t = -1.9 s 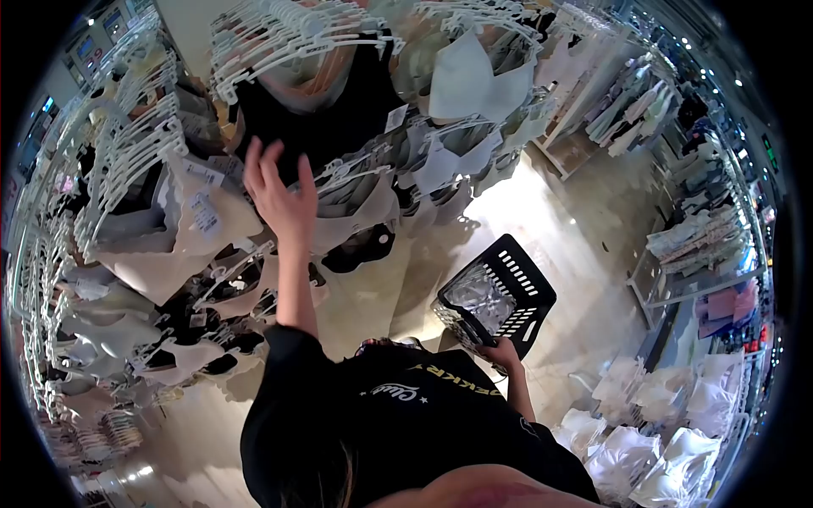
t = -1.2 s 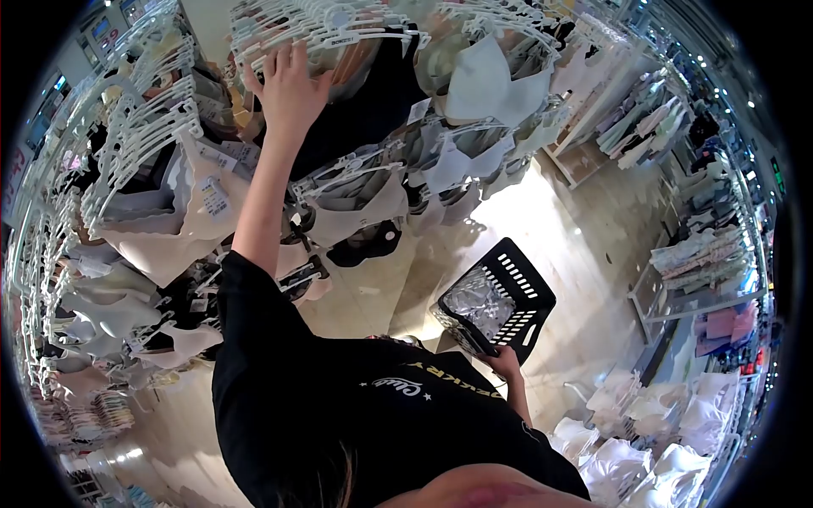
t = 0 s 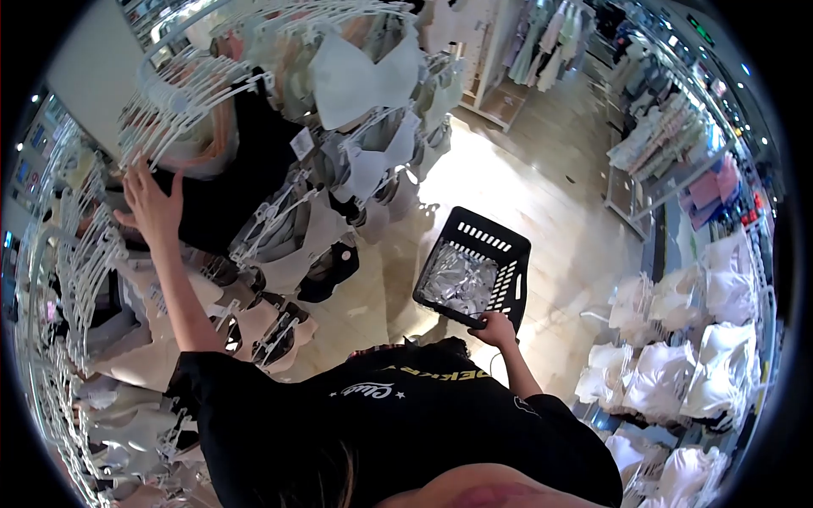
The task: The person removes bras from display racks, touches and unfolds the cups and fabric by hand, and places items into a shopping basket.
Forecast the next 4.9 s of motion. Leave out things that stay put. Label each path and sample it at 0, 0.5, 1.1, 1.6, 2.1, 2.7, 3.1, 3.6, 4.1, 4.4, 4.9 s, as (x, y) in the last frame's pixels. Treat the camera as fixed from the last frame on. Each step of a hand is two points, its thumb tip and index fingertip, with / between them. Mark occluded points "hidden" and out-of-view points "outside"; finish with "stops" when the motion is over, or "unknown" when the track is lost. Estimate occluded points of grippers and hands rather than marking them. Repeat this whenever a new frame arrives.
black wheeled shopping basket: (473, 269) (478, 272) (471, 272) (460, 273) (457, 278) (448, 304) (440, 339) (418, 403) (378, 442) (361, 456) (337, 477)
black seamless bra: (241, 178) (235, 185) (229, 187) (225, 198) (229, 192) (213, 194) stops
pale mint seamless bra with blue sticker: (127, 434) (127, 434) (127, 434) (127, 434) (127, 434) (127, 434) (127, 434) (127, 434) (127, 434) (136, 444) (135, 453)
left hand: (175, 171)/(141, 155) (177, 160)/(147, 150) (173, 169)/(153, 161) (150, 200)/(143, 200) (160, 201)/(155, 203) (168, 368)/(158, 364) (205, 452)/(190, 444) (200, 495)/(182, 487) (149, 483)/(131, 484) (137, 485)/(119, 488) (147, 500)/(131, 493)
right hand: (471, 333)/(479, 323) (475, 330)/(484, 322) (467, 329)/(475, 321) (467, 330)/(476, 320) (467, 328)/(477, 319) (467, 335)/(478, 327) (438, 395)/(449, 389) (408, 459)/(417, 452) (383, 471)/(396, 467) (353, 481)/(364, 477) (338, 507)/(350, 505)

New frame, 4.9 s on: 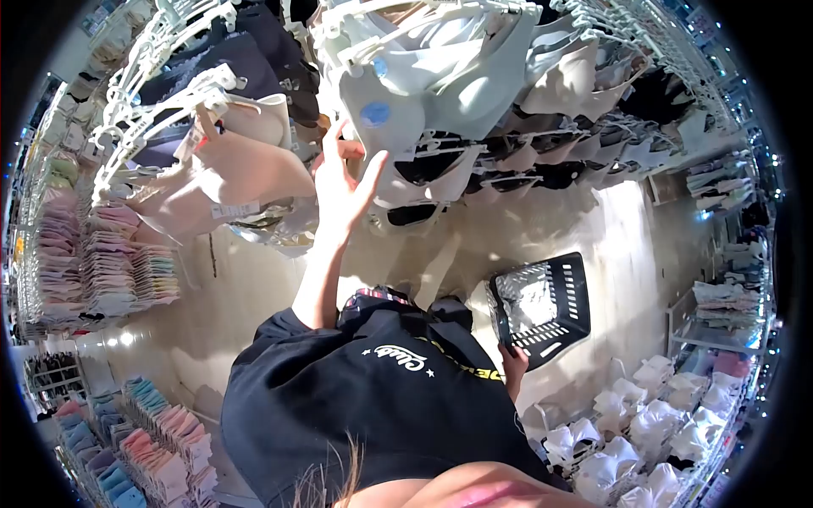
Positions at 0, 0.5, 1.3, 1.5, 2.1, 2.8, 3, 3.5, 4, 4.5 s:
black wheeled shopping basket: (540, 309) (527, 312) (533, 307) (531, 307) (535, 309) (556, 309) (556, 308) (566, 303) (593, 298) (621, 286)
pale mint seamless bra with blue sticker: (438, 102) (469, 121) (466, 128) (460, 140) (418, 110) (374, 126) (408, 109) (429, 96) stops
left hand: (385, 156)/(348, 122) (479, 234)/(465, 185) (487, 253)/(475, 191) (441, 188)/(436, 185) (336, 85)/(337, 82) (333, 73)/(318, 67) (398, 99)/(334, 71) (514, 219)/(514, 182) (591, 296)/(599, 279) (584, 304)/(586, 300)
right hand: (500, 346)/(508, 349) (535, 341)/(542, 346) (538, 343)/(544, 346) (537, 343)/(544, 346) (540, 344)/(546, 348) (541, 347)/(552, 346) (542, 346)/(552, 346) (543, 345)/(555, 345) (568, 332)/(574, 336) (597, 312)/(601, 313)

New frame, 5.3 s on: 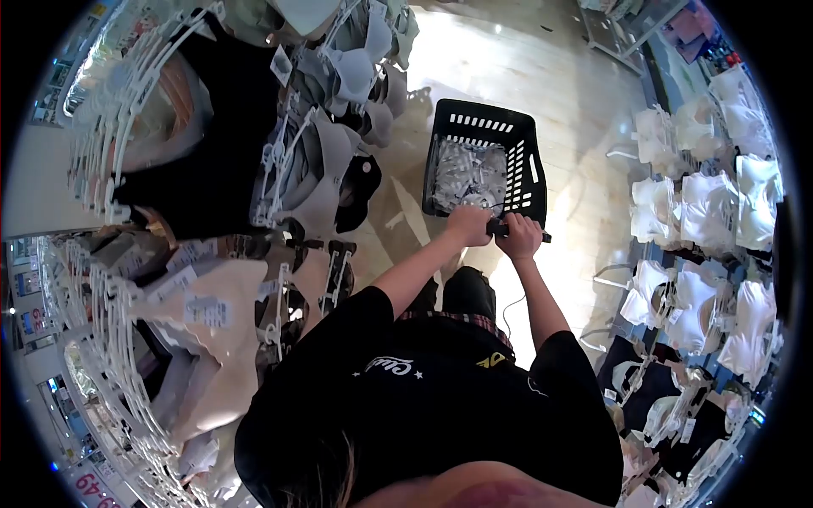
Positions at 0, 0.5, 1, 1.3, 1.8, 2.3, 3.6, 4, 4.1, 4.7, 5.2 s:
black wheeled shopping basket: (485, 163) (483, 91) (485, 45) (483, 30) (485, 1) outside stops
cream molded-cup bra: (401, 32) (401, 32) (401, 32) (401, 32) (401, 32) (401, 32) (421, 35) (425, 31) (424, 32) (430, 24) (433, 21)
left hand: (485, 233)/(483, 224) (478, 122)/(472, 115) (486, 62)/(481, 55) (486, 38)/(481, 33) (490, 3)/outside outside outside outside outside outside outside
right hand: (504, 224)/(508, 224) (492, 116)/(496, 114) (499, 56)/(501, 52) (497, 34)/(499, 31) (499, 0)/outside outside outside outside outside outside outside

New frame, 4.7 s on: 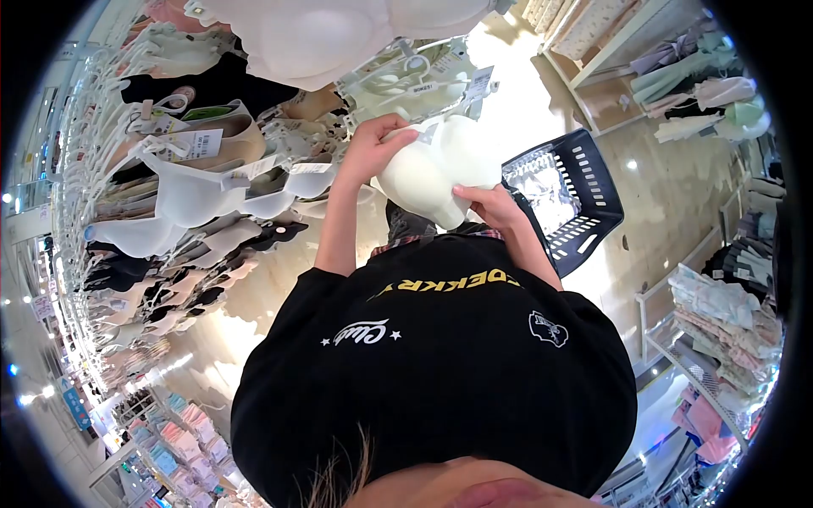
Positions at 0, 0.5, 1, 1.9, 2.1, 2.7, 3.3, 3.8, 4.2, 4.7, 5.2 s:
cream molded-cup bra: (440, 169) (447, 168) (444, 170) (439, 165) (440, 163) (428, 162) (423, 165) (420, 166) (420, 145) hidden hidden
pale pink front-snap bra: (343, 32) (343, 32) (343, 32) (343, 32) (343, 32) (343, 32) (343, 32) (343, 32) (364, 12) (391, 34) (434, 49)
left hand: (415, 135)/(410, 136) (434, 174)/(430, 139) (439, 150)/(434, 145) (448, 151)/(446, 146) (460, 140)/(452, 133) (393, 113)/(402, 112) (365, 114)/(367, 114) (380, 108)/(379, 105) (367, 49)/(377, 47) (390, 85)/(407, 74) (423, 117)/(460, 159)
right hand: (456, 187)/(452, 161) (468, 160)/(465, 150) (445, 190)/(446, 162) (435, 192)/(437, 162) (435, 176)/(430, 163) (432, 160)/(429, 152) (434, 166)/(431, 157) (442, 155)/(434, 152) (436, 161)/(430, 165) (463, 133)/(438, 124) (463, 114)/(465, 86)

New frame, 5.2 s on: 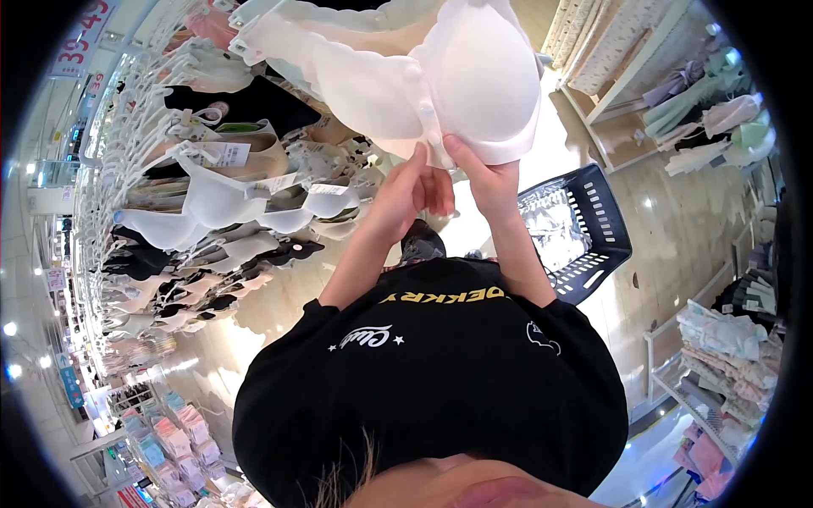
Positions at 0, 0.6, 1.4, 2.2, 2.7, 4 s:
pale pink front-snap bra: (419, 89) (415, 94) (394, 78) (401, 69) (409, 69) (397, 68)
left hand: (418, 147)/(450, 184) (427, 153)/(420, 140) (432, 141)/(420, 149) (423, 136)/(417, 148) (419, 134)/(418, 121) (405, 120)/(419, 135)
right hand: (449, 144)/(453, 120) (434, 166)/(435, 137) (444, 149)/(435, 134) (439, 146)/(438, 130) (451, 133)/(440, 134) (435, 123)/(434, 113)

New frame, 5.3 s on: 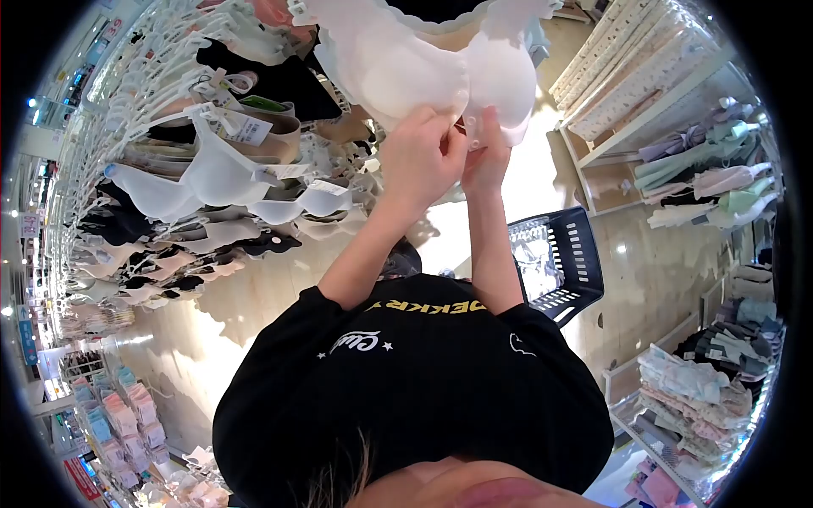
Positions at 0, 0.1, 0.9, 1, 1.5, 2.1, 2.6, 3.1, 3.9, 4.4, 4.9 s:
pale pink front-snap bra: (445, 74) (447, 69) (469, 70) (477, 74) (519, 80) (483, 82) (428, 67) (396, 103) (386, 109) (390, 111) (383, 113)
left hand: (454, 133)/(445, 140) (452, 135)/(447, 129) (465, 123)/(459, 118) (469, 133)/(466, 130) (487, 92)/(474, 104) (386, 25)/(434, 25) (296, 116)/(305, 107) (242, 156)/(252, 139) (235, 146)/(244, 149) (251, 166)/(260, 163) (283, 181)/(273, 149)
right hand: (490, 105)/(485, 93) (482, 105)/(482, 92) (480, 106)/(480, 96) (482, 113)/(477, 112) (546, 110)/(550, 117) (604, 106)/(593, 118) (596, 126)/(583, 143) (619, 154)/(616, 121) (536, 130)/(504, 138) (366, 186)/(363, 157) (350, 189)/(347, 160)

